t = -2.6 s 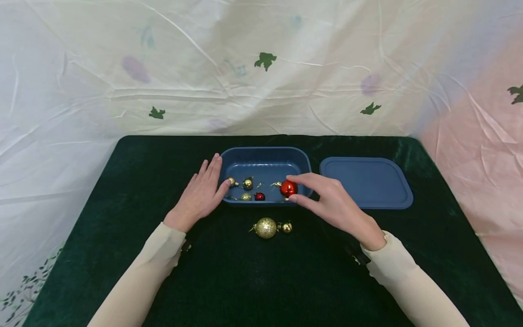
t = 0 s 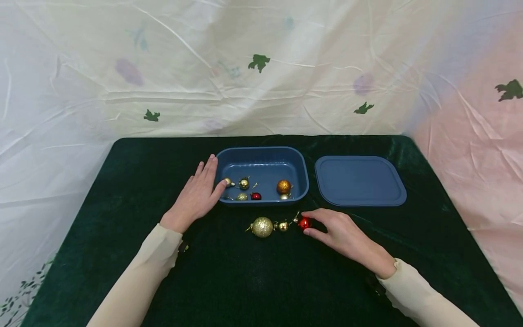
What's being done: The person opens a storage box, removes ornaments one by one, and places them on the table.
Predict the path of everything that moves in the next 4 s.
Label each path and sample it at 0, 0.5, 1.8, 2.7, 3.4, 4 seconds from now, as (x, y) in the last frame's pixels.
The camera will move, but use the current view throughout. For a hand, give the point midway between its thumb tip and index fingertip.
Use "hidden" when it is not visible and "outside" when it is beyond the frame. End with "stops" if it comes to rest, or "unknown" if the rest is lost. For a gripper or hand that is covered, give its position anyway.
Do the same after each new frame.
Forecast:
right hand: (304, 224) (303, 224) (295, 185) (262, 185) (253, 191) (252, 192)

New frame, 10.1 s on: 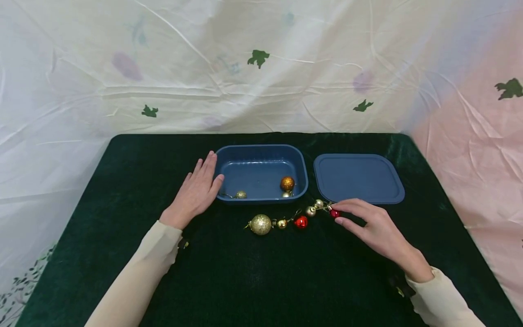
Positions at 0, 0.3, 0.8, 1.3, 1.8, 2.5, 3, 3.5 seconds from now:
small dark red ball ornament: (335, 213) (328, 220) (329, 225) (340, 226) stops
small matte gold ball ornament: (311, 211) (310, 212) (312, 221) stops
right hand: (336, 216) (330, 221) (329, 227) (340, 227) (340, 227) (337, 205) (319, 195) (310, 184)

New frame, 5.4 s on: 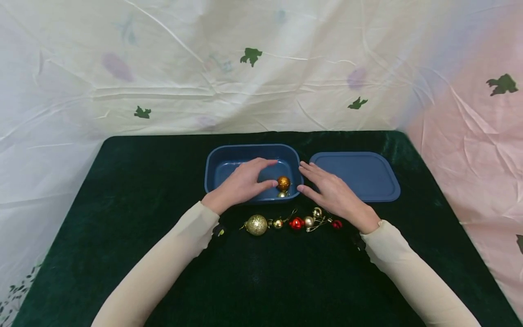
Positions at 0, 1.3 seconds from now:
left hand: (278, 173) (288, 180)

